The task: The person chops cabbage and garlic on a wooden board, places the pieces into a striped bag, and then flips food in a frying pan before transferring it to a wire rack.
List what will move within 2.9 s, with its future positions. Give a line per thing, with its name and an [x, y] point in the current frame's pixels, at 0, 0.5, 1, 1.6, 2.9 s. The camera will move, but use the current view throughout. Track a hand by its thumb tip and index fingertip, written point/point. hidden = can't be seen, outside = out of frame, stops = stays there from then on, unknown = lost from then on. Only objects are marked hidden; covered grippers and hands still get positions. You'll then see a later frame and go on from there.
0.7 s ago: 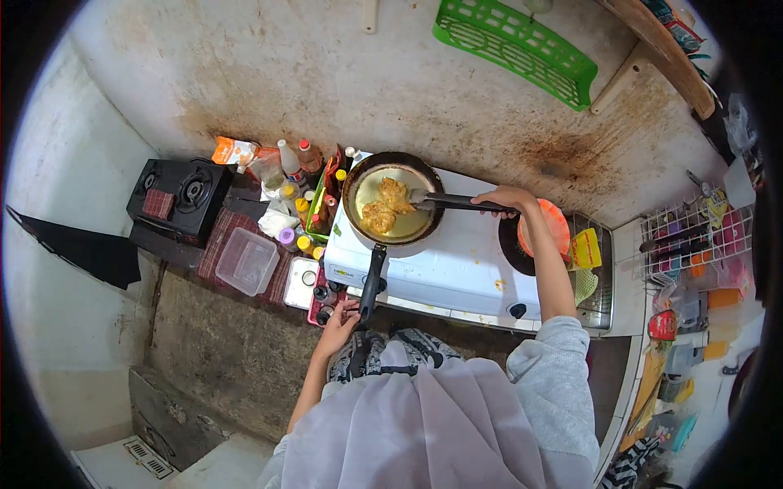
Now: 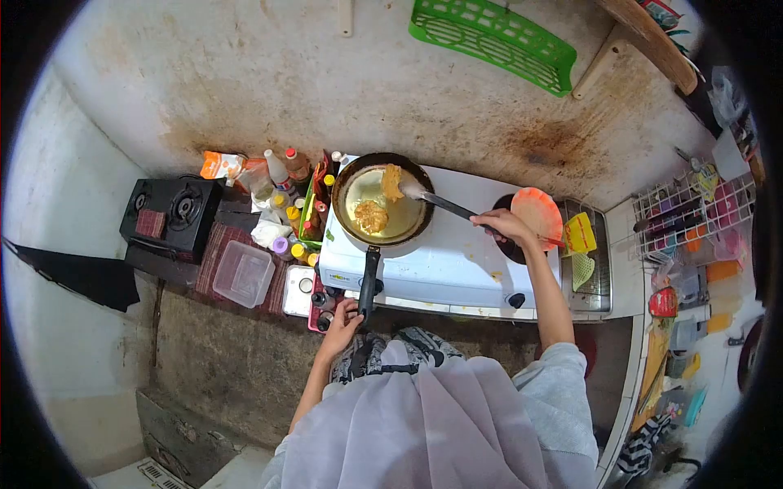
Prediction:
metal tongs with black handles: [451, 208] [441, 249] [424, 261] [507, 257] [593, 306]
golden fried fritter: [391, 182] [401, 191] [402, 199] [476, 178] [594, 269]
left hand: [361, 317]/[354, 298] [365, 318]/[356, 296] [357, 312]/[347, 290] [485, 379]/[494, 374] [528, 372]/[535, 366]
right hand: [471, 219]/[478, 230] [458, 276]/[456, 277] [436, 293]/[433, 295] [523, 281]/[506, 289] [595, 321]/[588, 327]

